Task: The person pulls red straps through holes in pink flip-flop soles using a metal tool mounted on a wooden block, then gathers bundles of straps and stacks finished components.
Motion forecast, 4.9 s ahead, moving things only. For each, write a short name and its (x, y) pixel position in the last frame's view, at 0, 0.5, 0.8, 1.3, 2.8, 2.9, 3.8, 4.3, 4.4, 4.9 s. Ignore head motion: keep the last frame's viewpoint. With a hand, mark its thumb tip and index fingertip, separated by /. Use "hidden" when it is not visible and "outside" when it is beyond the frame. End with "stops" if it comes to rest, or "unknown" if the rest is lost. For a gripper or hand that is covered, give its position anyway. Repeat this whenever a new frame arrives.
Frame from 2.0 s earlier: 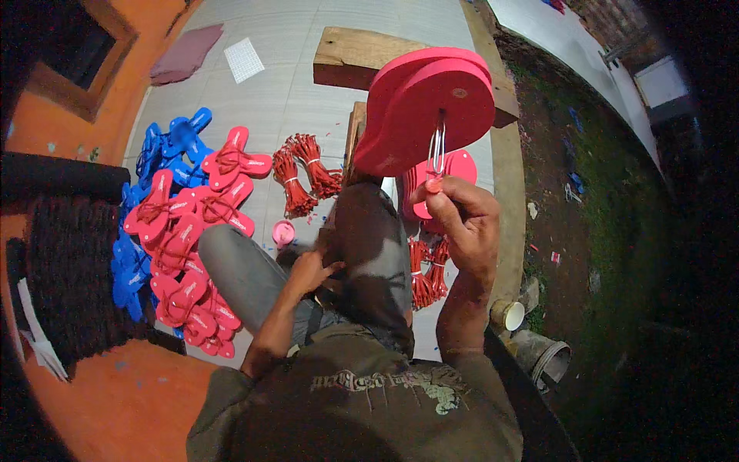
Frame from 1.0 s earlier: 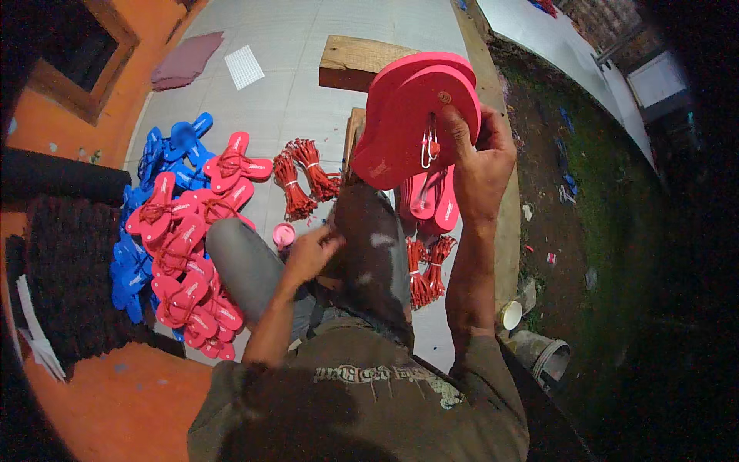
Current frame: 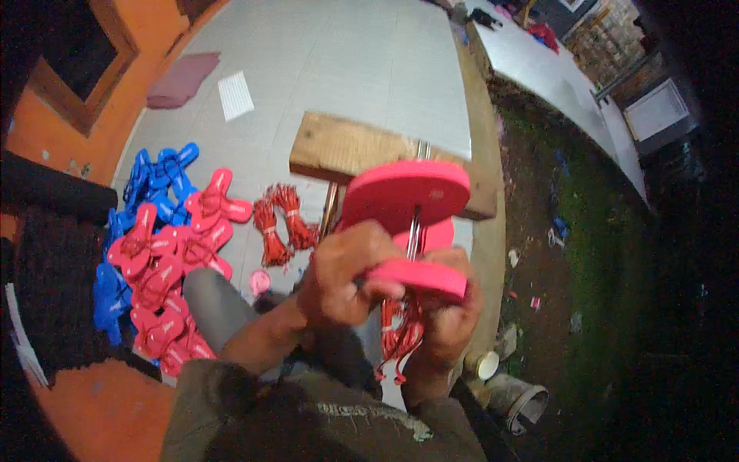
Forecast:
pink flip-flop sole: (416, 276) (364, 367) (333, 297) (362, 304) (382, 227) (377, 232) (370, 327) (402, 194) (393, 200) (384, 195)
red flip-flop strap: (398, 341) (380, 349) (373, 352) hidden (336, 339) (332, 347) (335, 341) (336, 336) (318, 338) (338, 270)
left hand: (404, 295)/(398, 260) (344, 380)/(345, 341) (280, 312)/(270, 295) (347, 324)/(343, 295) (376, 253)/(341, 217) (376, 263)/(344, 227) (360, 322)/(360, 321) (382, 234)/(359, 185) (369, 209)/(315, 167) (325, 281)/(331, 272)
right hand: (417, 285)/(428, 266) (366, 358)/(364, 340) (398, 299)/(410, 276) (366, 308)/(375, 289) (411, 254)/(420, 237) (406, 262)/(416, 244) (397, 330)/(400, 308) (421, 231)/(424, 239) (420, 228)/(420, 238) (336, 286)/(338, 281)

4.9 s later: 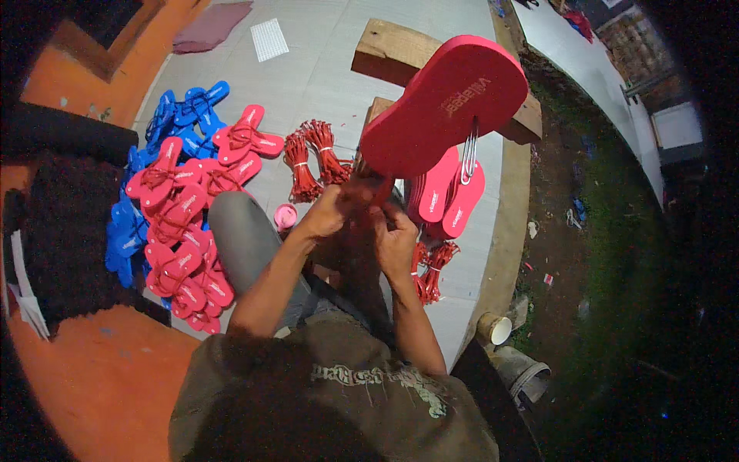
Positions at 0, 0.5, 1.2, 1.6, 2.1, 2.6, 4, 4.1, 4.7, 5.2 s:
pink flip-flop sole: (445, 107) (445, 107) (445, 107) (445, 107) (447, 99) (449, 112) (465, 231) (461, 249) (454, 239) (458, 241)
red flip-flop strap: (379, 196) (385, 210) (377, 192) (400, 183) (418, 186) (427, 193) (385, 232) (381, 241) hidden hidden
left hand: (367, 204)/(372, 196) (375, 218)/(372, 202) (334, 212)/(337, 195) (298, 112)/(325, 132) (444, 74)/(423, 61) (488, 100)/(462, 70) (427, 230)/(437, 200) (429, 221)/(445, 189) (428, 235)/(443, 199) (437, 218)/(450, 177)
right hand: (377, 210)/(378, 207) (369, 241)/(379, 230) (374, 240)/(368, 230) (482, 223)/(474, 213) (458, 152)/(447, 157) (472, 186)/(441, 176) (465, 241)/(473, 214) (479, 239)/(486, 214) (481, 233)/(497, 221) (498, 224)/(492, 211)

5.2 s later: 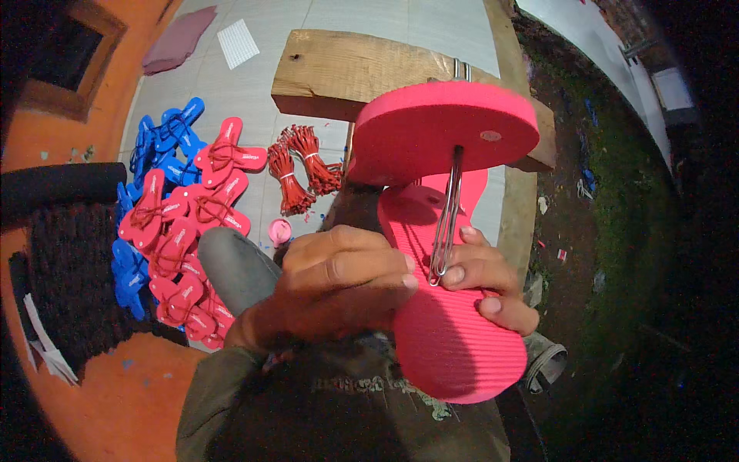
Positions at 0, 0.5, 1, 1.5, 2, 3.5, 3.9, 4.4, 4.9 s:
pink flip-flop sole: (446, 296) (456, 179) (485, 175) (485, 189) (475, 247) (262, 252) (332, 264) (312, 294) (312, 294)
pink flip-flop sole: (436, 133) (436, 133) (436, 133) (436, 133) (436, 133) (436, 133) (436, 133) (436, 133) (421, 130)
red flip-flop strap: hidden (338, 218) (427, 236) (417, 257) hidden (269, 254) hidden hidden hidden
red flip-flop strap: hidden hidden hidden hidden hidden hidden (363, 286) (344, 264) (425, 249)
left hand: (409, 300)/(420, 263) (325, 204)/(325, 200) (432, 254)/(410, 237) (426, 222)/(405, 250) (468, 146)/(442, 110) (246, 236)/(234, 217) (324, 242)/(324, 233) (357, 235)/(358, 217) (406, 255)/(408, 251)
right hand: (480, 318)/(475, 302) (469, 157)/(512, 139) (468, 170)/(511, 140) (472, 169)/(502, 126) (472, 194)/(477, 151) (349, 244)/(358, 234) (362, 276)/(354, 268) (366, 260)/(365, 245) (474, 108)/(478, 91)

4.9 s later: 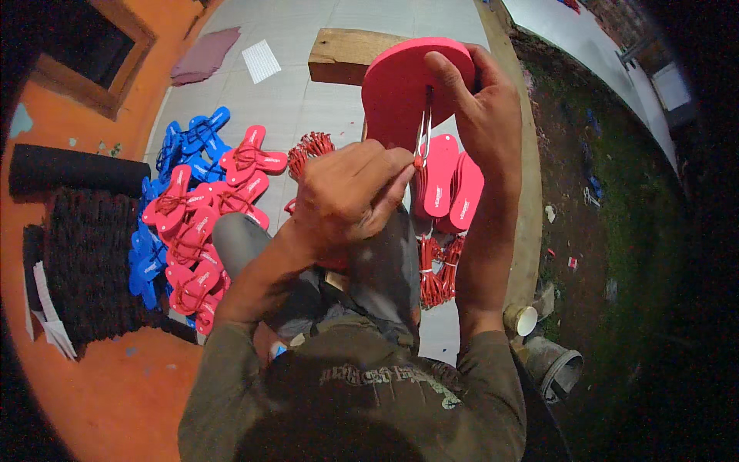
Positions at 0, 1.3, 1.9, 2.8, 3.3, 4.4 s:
pink flip-flop sole: (410, 98) (427, 160) (402, 208) (405, 226) (406, 222) (418, 96)
red flip-flop strap: (416, 164) (372, 202) (399, 254) (276, 190) (275, 174) (365, 177)
left hand: (402, 172)/(402, 164) (429, 135)/(410, 130) (400, 274)/(390, 259) (395, 211)/(404, 187) (395, 202)/(403, 181) (351, 179)/(356, 176)
right hand: (432, 61)/(441, 59) (438, 150)/(438, 154) (439, 239)/(451, 223) (446, 215)/(433, 187) (453, 216)/(434, 185) (360, 192)/(364, 184)

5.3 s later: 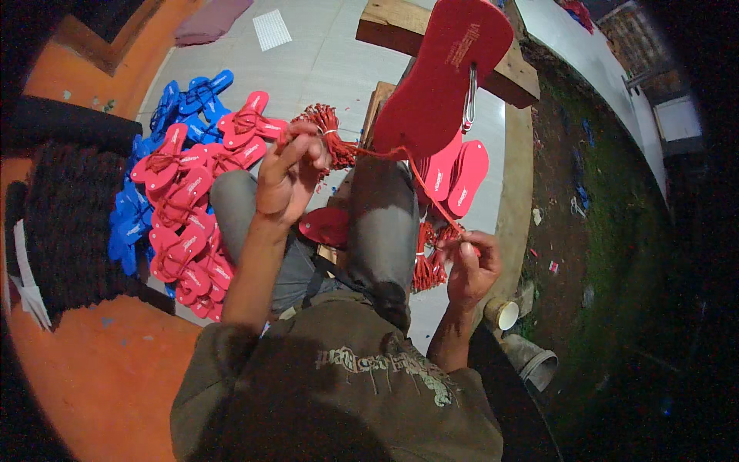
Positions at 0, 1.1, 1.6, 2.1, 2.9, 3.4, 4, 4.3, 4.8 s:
pink flip-flop sole: (441, 79) (440, 77) (435, 81) (447, 91) (456, 145) (466, 118) (440, 236) (455, 221) (453, 220)
red flip-flop strap: (398, 152) (436, 137) (421, 154) (436, 165) hidden hidden (454, 163) (481, 177) (514, 153)
left hand: (298, 130)/(314, 129) (513, 35)/(482, 29) (503, 32)/(473, 25) (502, 52)/(476, 47) (483, 82)/(461, 76) (477, 91)/(454, 65) (439, 209)/(435, 171) (429, 210)/(428, 174) (445, 177)/(449, 145)
right hand: (465, 241)/(465, 228) (478, 146)/(451, 140) (475, 152)/(448, 143) (481, 111)/(463, 123) (509, 104)/(490, 99) (486, 93)/(475, 80) (433, 210)/(442, 193) (444, 218)/(475, 193) (472, 191)/(491, 180)

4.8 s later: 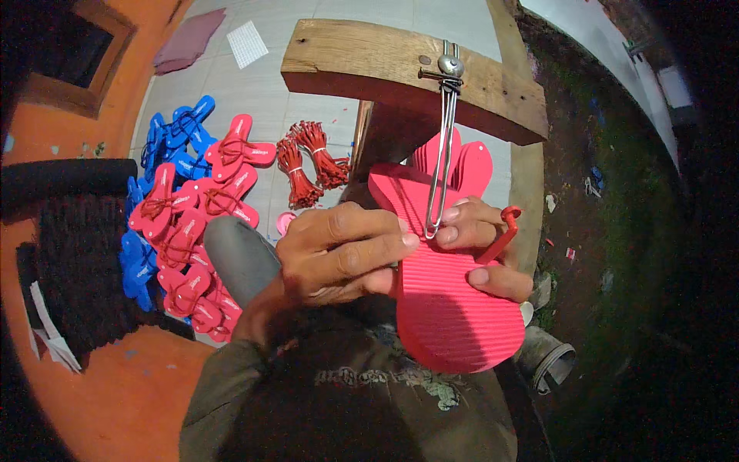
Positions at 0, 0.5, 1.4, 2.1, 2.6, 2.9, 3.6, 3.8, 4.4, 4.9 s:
pink flip-flop sole: (441, 271) (444, 254) (471, 123) (471, 130) (473, 123) (467, 172) (392, 267) (375, 252) (341, 284) (291, 230)
red flip-flop strap: (500, 239) (504, 228) (428, 169) (399, 182) (415, 193) (396, 215) (369, 247) (364, 253) (333, 282) (291, 249)
left hand: (402, 283)/(409, 240) (406, 258)/(410, 219) (428, 95)/(416, 79) (409, 197)/(398, 188) (422, 172)/(429, 198) (420, 144)/(431, 121) (366, 258)/(365, 229) (366, 267)/(351, 252) (341, 314)/(333, 307) (229, 260)/(227, 247)
right hand: (442, 286)/(465, 276) (450, 266)/(470, 259) (469, 102)/(507, 70) (472, 126)/(493, 79) (464, 115)/(474, 87) (479, 180)/(478, 137) (392, 273)/(399, 249) (403, 240)/(392, 235) (358, 263)/(353, 260) (349, 233)/(355, 212)

